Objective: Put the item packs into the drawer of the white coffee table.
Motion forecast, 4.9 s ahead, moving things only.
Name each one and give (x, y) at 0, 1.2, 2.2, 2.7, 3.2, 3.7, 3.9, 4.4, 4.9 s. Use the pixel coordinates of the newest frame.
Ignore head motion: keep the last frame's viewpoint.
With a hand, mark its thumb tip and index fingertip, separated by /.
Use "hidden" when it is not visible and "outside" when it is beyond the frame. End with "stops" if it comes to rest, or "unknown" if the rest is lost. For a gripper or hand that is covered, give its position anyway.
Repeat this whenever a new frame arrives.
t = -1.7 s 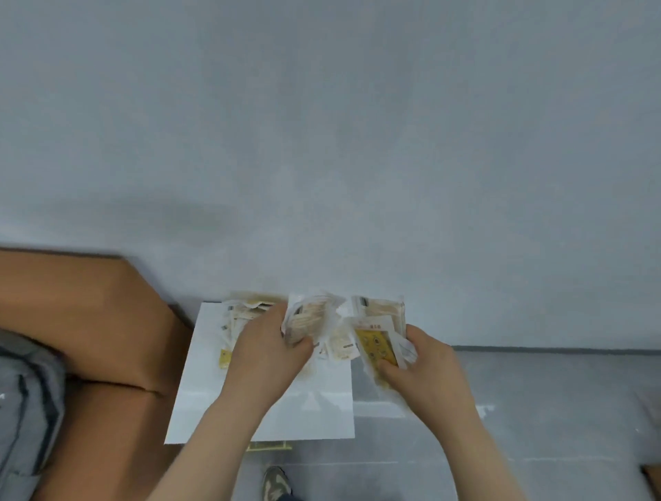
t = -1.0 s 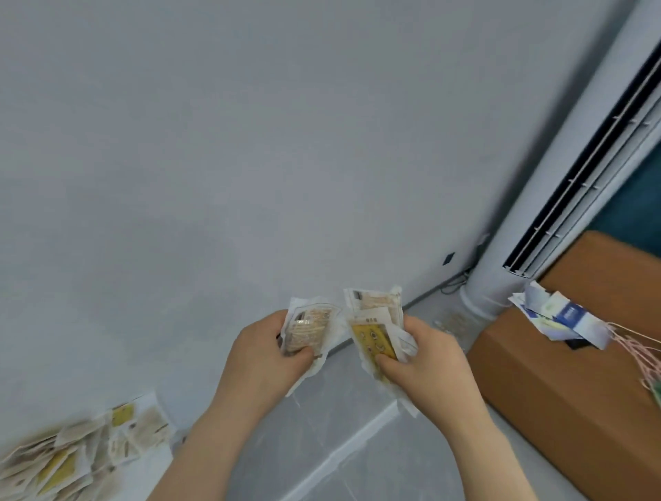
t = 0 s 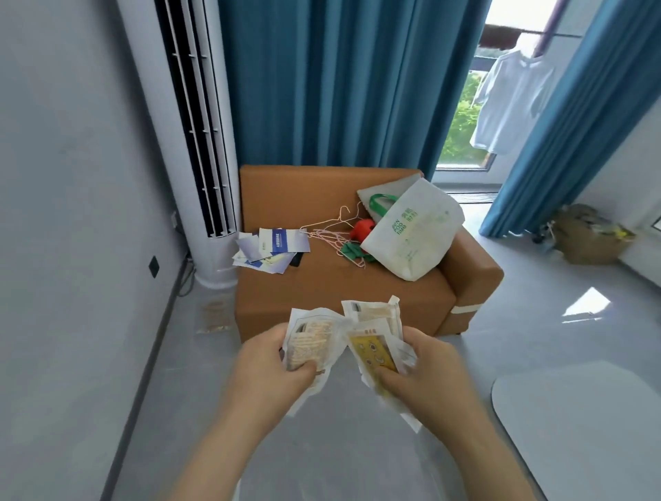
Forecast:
bunch of white and beige packs: (312, 346) (467, 203) (569, 207) (609, 206) outside outside outside outside outside
bunch of packs with yellow front: (376, 346) (497, 215) (599, 225) (632, 225) outside outside outside outside outside
left hand: (311, 365)/(320, 341) (464, 209)/(471, 202) (565, 210)/(566, 208) (602, 207)/(601, 205) outside outside outside outside outside
right hand: (367, 361)/(384, 351) (491, 214)/(498, 222) (596, 226)/(602, 230) (627, 225)/(639, 226) outside outside outside outside outside

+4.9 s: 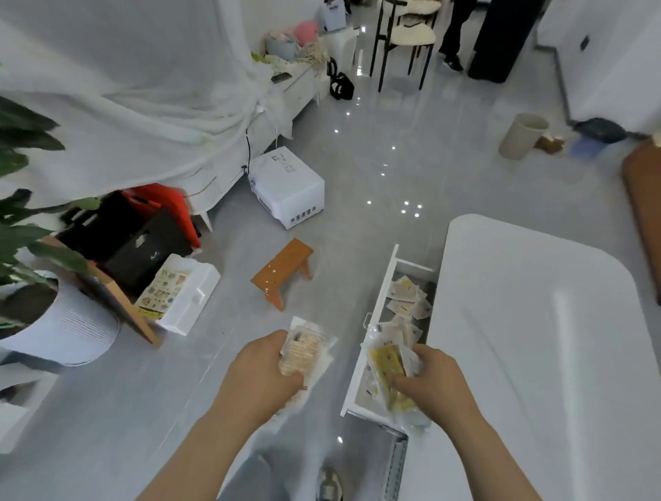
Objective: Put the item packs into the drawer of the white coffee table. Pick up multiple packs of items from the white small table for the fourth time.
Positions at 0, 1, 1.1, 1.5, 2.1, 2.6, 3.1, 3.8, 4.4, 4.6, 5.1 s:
bunch of white and beige packs: (304, 354) (370, 232) (382, 228) (410, 241) (414, 257) (411, 282) (408, 297) (407, 312) (403, 316) stops
bunch of packs with yellow front: (390, 370) (411, 283) (420, 279) (434, 283) (414, 300) (404, 320) (393, 331) (389, 332) stops
left hand: (299, 373)/(299, 349) (363, 219)/(373, 214) (377, 215)/(388, 213) (409, 220)/(413, 221) (415, 236)/(417, 238) (412, 268)/(416, 268) (409, 285)/(415, 286) (411, 297)/(417, 300) (408, 303)/(416, 305) (412, 296)/(419, 298) (456, 245)/(469, 253)
right hand: (390, 366)/(408, 378) (411, 267)/(417, 277) (421, 264)/(427, 273) (437, 269)/(443, 276) (419, 289)/(425, 294) (408, 313)/(408, 316) (398, 326)/(401, 329) (398, 338)/(412, 342) (398, 340)/(408, 347) (401, 334)/(409, 340) (443, 283)/(461, 292)

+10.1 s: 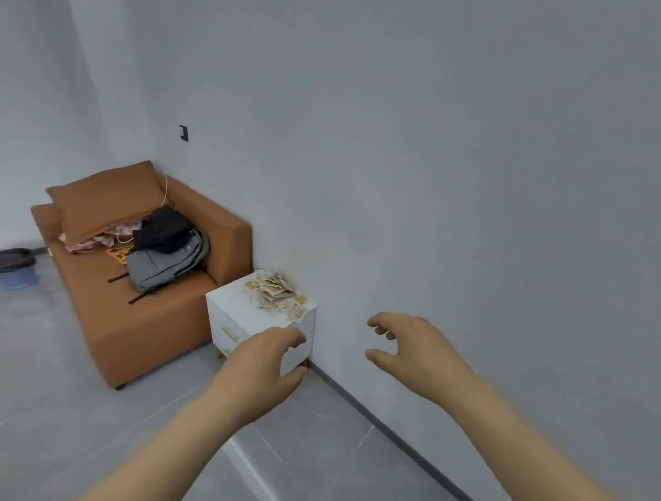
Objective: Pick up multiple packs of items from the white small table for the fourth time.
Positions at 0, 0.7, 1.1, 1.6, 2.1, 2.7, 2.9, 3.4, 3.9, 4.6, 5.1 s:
left hand: (310, 362)/(312, 332) (244, 271)/(247, 262) (250, 250)/(252, 244) (249, 239)/(252, 237) (250, 246)/(254, 247) (256, 279)/(259, 278) (257, 285)/(259, 284) (257, 289)/(260, 287) (259, 288)/(262, 286) (259, 287)/(261, 285) (261, 285)/(261, 276)
right hand: (366, 346)/(365, 316) (284, 272)/(289, 263) (284, 253)/(287, 248) (281, 248)/(286, 246) (280, 259)/(286, 260) (289, 298)/(296, 300) (288, 305)/(295, 308) (279, 308)/(297, 305) (288, 301)/(295, 307) (290, 297)/(295, 297) (286, 302)/(291, 298)

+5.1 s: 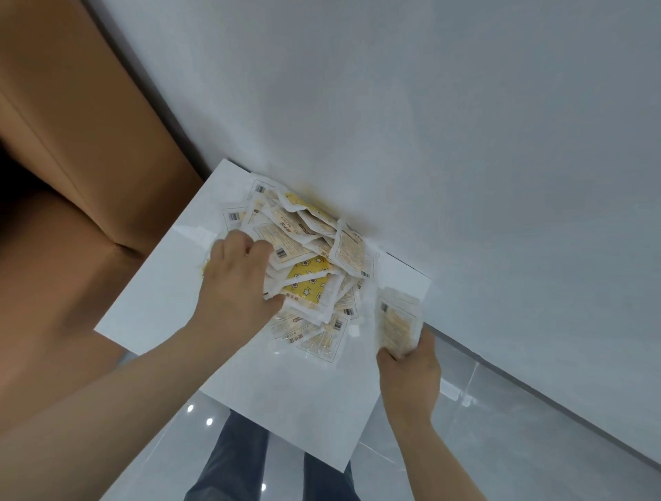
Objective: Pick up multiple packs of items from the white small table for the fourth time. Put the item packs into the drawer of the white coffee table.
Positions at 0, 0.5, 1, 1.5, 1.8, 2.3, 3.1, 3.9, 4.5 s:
stack of beige barcode packs: (399, 323) (375, 320) (379, 324) (393, 319) (528, 320) hidden hidden hidden hidden
bunch of beige and yellow packs: (282, 248) (287, 257) (296, 266) (281, 294) (345, 334) hidden hidden hidden hidden
left hand: (280, 307)/(264, 261) (289, 284)/(285, 236) (273, 280)/(281, 251) (264, 329)/(256, 311) (326, 450)/(332, 395) unknown
right hand: (390, 354)/(400, 335) (381, 358)/(378, 347) (383, 361)/(379, 348) (399, 369)/(396, 356) (549, 425)/(569, 415) unknown

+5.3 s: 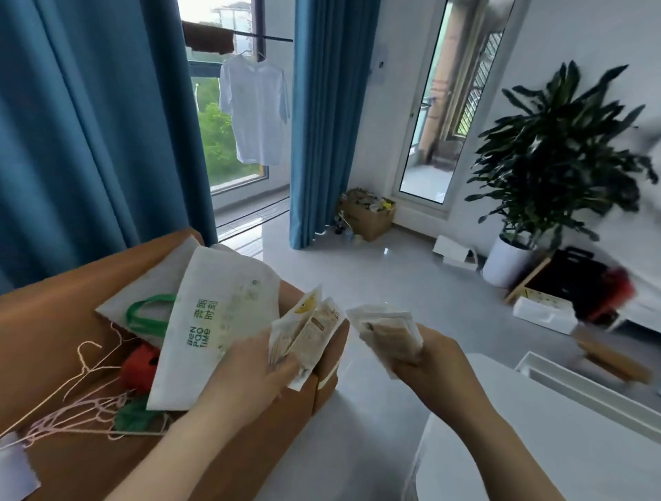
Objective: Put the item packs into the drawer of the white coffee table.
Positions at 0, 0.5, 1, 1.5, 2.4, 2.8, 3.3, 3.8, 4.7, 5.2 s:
stack of beige barcode packs: (387, 336) (454, 307) (459, 282) (469, 258) (522, 248) (537, 248) (592, 262) (632, 275) outside outside
bunch of beige and yellow packs: (307, 333) (401, 282) (418, 260) (436, 235) (501, 221) (525, 223) (583, 236) (637, 249) outside outside
left hand: (296, 354)/(303, 351) (402, 288)/(402, 294) (413, 266)/(416, 265) (433, 237)/(433, 237) (495, 221)/(495, 223) (518, 221)/(518, 224) (574, 233)/(577, 236) (628, 246)/(634, 250) outside outside
right hand: (396, 353)/(401, 359) (452, 315)/(466, 325) (460, 292)/(465, 293) (467, 262)/(471, 265) (523, 252)/(523, 251) (534, 252)/(537, 249) (585, 265)/(588, 262) (620, 275)/(624, 272) outside outside

